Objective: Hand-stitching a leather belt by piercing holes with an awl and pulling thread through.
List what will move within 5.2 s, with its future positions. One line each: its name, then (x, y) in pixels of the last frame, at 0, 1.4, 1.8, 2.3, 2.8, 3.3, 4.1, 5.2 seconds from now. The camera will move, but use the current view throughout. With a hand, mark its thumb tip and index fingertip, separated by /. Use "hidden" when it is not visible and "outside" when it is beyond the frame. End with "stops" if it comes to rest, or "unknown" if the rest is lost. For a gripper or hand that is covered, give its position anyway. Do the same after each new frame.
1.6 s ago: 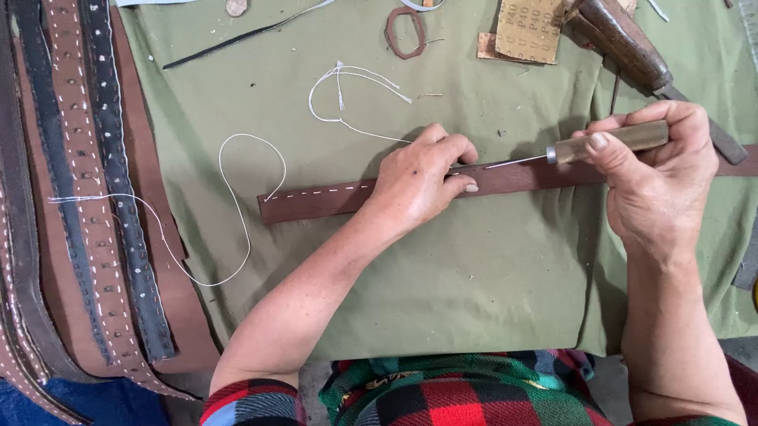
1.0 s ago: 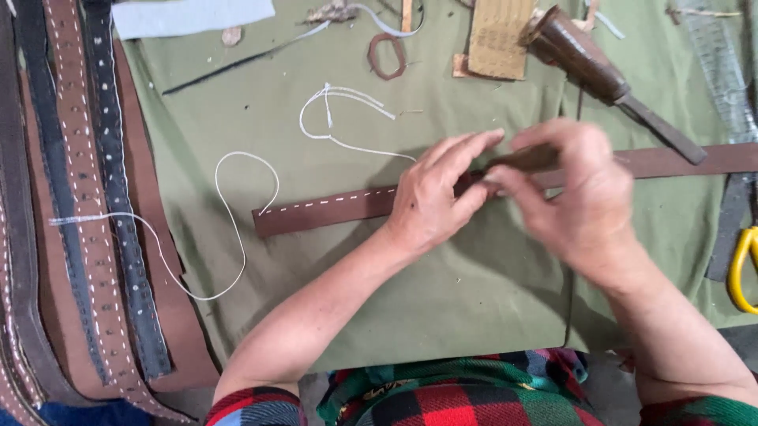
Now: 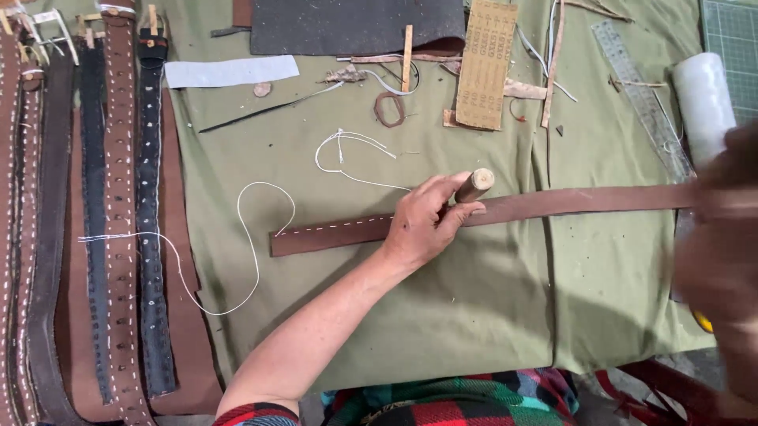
wooden-handled awl: (473, 187) (469, 188) (473, 188) (494, 189) (528, 189) (499, 247) (517, 214) (527, 207)
wooden-handled chisel: hidden (527, 186) (543, 125) (547, 119) stops
left hand: (478, 207)/(466, 190) (474, 209)/(472, 181) (477, 209)/(472, 185) (453, 219)/(460, 200) (456, 221)/(458, 205) stops

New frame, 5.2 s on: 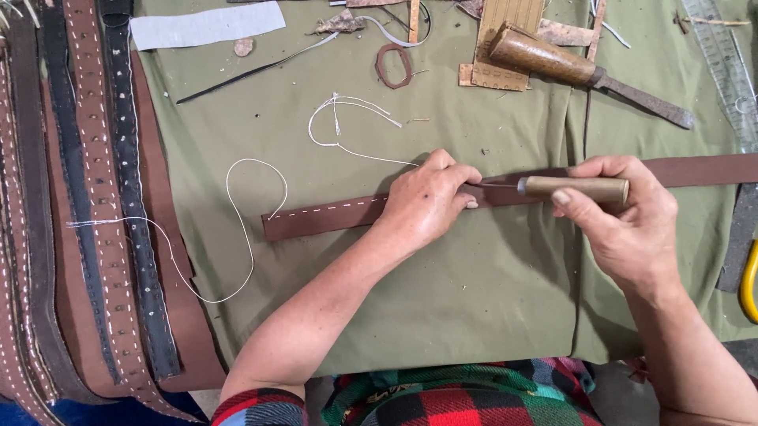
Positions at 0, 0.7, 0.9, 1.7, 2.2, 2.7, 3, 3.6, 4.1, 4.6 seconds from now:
wooden-handled awl: (554, 187) (555, 198) (554, 200) (584, 189) (572, 184) (571, 185) (568, 184) (509, 182) (508, 159) (502, 164)
wooden-handled chisel: (589, 75) (589, 75) (589, 75) (589, 75) (589, 75) (589, 75) (589, 75) (589, 75) (581, 81) (583, 107)
partly stitched brown leather strap: (509, 189) (510, 190) (512, 189) (511, 189) (510, 189) (510, 189) (511, 189) (531, 192) stops
left hand: (466, 199)/(473, 181) (467, 199)/(474, 181) (467, 198)/(474, 181) (468, 200)/(472, 181) (471, 201)/(467, 177) (471, 200)/(466, 177) (470, 200)/(465, 179) (512, 193)/(519, 164) (515, 185)/(505, 158) (497, 185)/(509, 156)
right hand: (559, 193)/(577, 178) (556, 210)/(585, 181) (561, 213)/(582, 193) (611, 191)/(634, 179) (597, 174)/(612, 175) (593, 174)/(610, 174) (578, 182)/(604, 182) (509, 181)/(511, 163) (563, 97)/(580, 57) unknown

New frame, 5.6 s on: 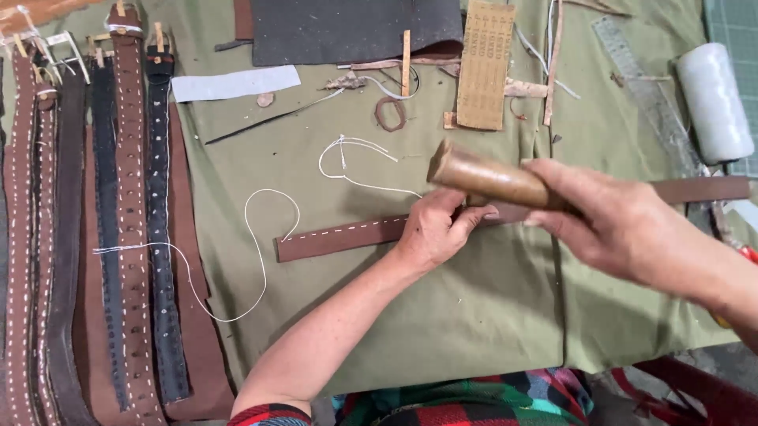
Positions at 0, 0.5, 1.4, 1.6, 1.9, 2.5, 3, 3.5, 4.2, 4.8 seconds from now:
wooden-handled awl: (476, 201) (484, 188) (537, 224) (539, 224) (550, 219) (548, 223) (546, 222) (545, 221) (523, 208) (502, 196)
wooden-handled chisel: (557, 199) (560, 123) (566, 124) (566, 124) (566, 124) (566, 124) (566, 124) (566, 124) (566, 124) (557, 134)
left hand: (490, 210)/(466, 215) (490, 209)/(485, 183) (465, 225)/(462, 200) (465, 223)/(463, 201) (466, 224)/(463, 201) (467, 223)/(463, 203) (467, 224)/(462, 203) (466, 224)/(462, 204) (480, 217)/(481, 216) (509, 213)/(501, 185)
right hand: (544, 223)/(530, 165) (545, 139)/(546, 108) (559, 223)/(568, 257) (545, 241)/(543, 218) (562, 235)/(563, 211) (563, 233)/(566, 221) (560, 230)/(561, 219) (558, 229)/(562, 219) (471, 210)/(464, 177) (537, 142)/(544, 106)

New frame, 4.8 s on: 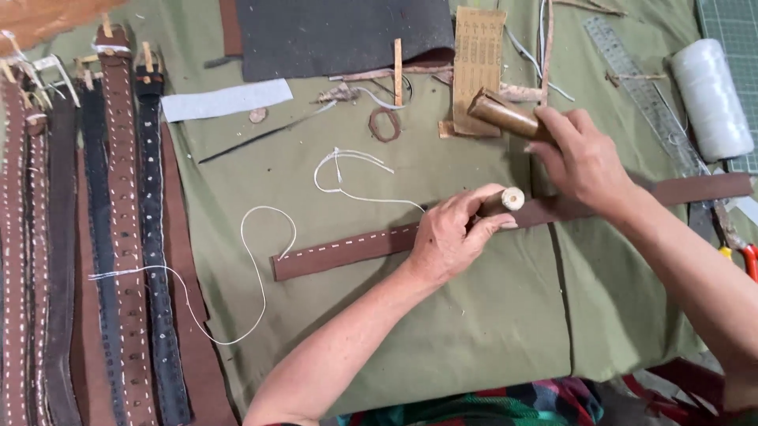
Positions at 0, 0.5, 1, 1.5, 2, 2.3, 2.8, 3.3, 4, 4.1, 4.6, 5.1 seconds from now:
wooden-handled awl: (503, 202) (501, 202) (501, 198) (494, 197) (497, 204) (537, 220) (539, 238) (621, 215) (514, 264) (514, 266) (499, 269) (501, 267)
wooden-handled chisel: (557, 136) (606, 173) (721, 97) (587, 122) (567, 156) stops
partly stitched brown leather strap: (523, 214) (523, 212) (524, 208) (519, 212) (518, 211) (506, 216) stops
left hand: (512, 219)/(502, 191) (506, 216)/(492, 214) (503, 216)/(501, 190) (499, 216)/(494, 192) (480, 222)/(484, 195) (459, 228)/(466, 210) (457, 227)/(470, 209) (444, 222)/(444, 210) (440, 232)/(428, 219) (442, 233)/(435, 210) (448, 237)/(449, 219) (450, 239)/(452, 222)
right hand: (536, 144)/(542, 108) (564, 227)/(563, 158) (548, 232)/(542, 170) (557, 133)/(564, 95) (492, 234)/(491, 214) (552, 243)/(555, 210) (551, 250)/(540, 233) (636, 235)/(605, 215) (514, 276)/(504, 264) (512, 278)/(503, 263) (498, 281)/(488, 253) (497, 276)/(488, 252)

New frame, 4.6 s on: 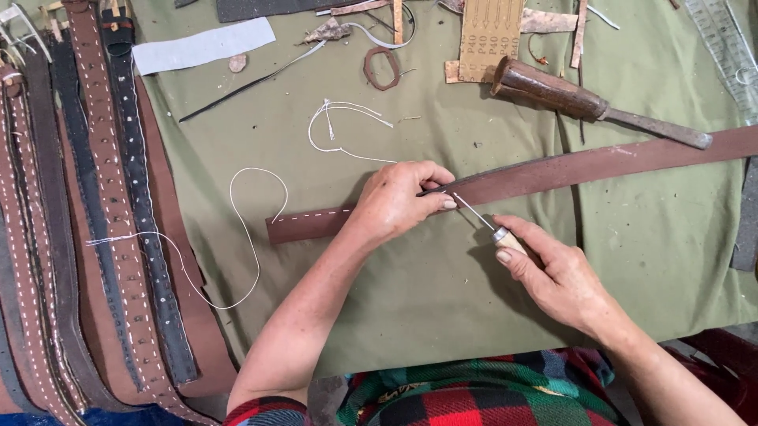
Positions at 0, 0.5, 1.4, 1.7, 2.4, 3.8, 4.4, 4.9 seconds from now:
wooden-handled awl: (506, 240) (507, 238) (499, 231) (487, 227) (481, 193) hidden hidden (479, 201)
partly stitched brown leather strap: (515, 181) (517, 181) (517, 173) (517, 164) (513, 167) (549, 181) (540, 177) (492, 145)
white thread: (341, 149) (341, 149) (341, 149) (341, 149) (358, 141) (376, 142) (363, 154) (356, 133)
left hand: (448, 206)/(452, 185) (451, 208)/(455, 189) (445, 189)/(448, 187) (441, 175)/(446, 173) (459, 181)/(471, 176) (493, 185)/(498, 188) (460, 176)/(471, 174) (420, 142)/(418, 132)
right hand: (503, 254)/(495, 222) (503, 249)/(495, 221) (506, 227)/(485, 217) (479, 240)/(478, 210) (491, 205)/(474, 175) (525, 166)/(469, 169) (499, 162)/(457, 171) (473, 174)/(451, 185)

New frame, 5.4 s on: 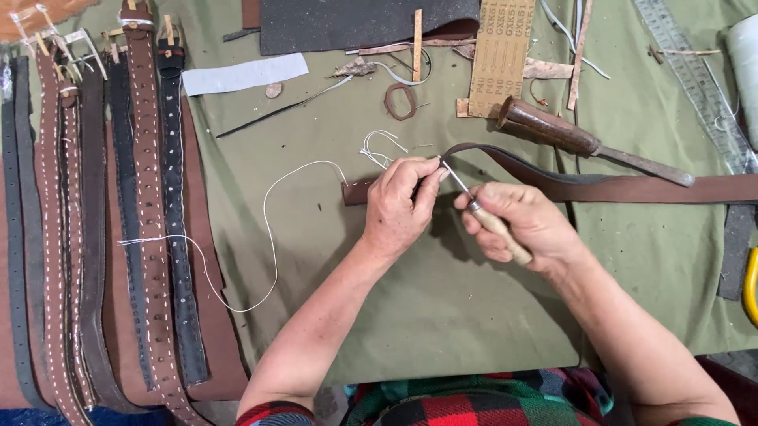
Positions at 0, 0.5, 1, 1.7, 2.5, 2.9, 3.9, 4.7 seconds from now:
wooden-handled awl: (487, 220) (478, 207) (480, 195) (475, 207) (474, 210) (475, 217) (484, 220) (477, 207)
left hand: (441, 172)/(438, 165) (424, 160)/(423, 147) (425, 162)/(431, 151) (428, 165)/(433, 155) (429, 167)/(436, 159) (431, 170)/(439, 161) (438, 170)/(432, 160) (441, 179)/(437, 172)
right hand: (480, 193)/(463, 202) (484, 183)/(457, 211) (466, 201)/(477, 184) (479, 191)/(467, 214) (473, 199)/(466, 214) (474, 198)/(465, 216) (486, 205)/(464, 221) (471, 206)/(471, 225)

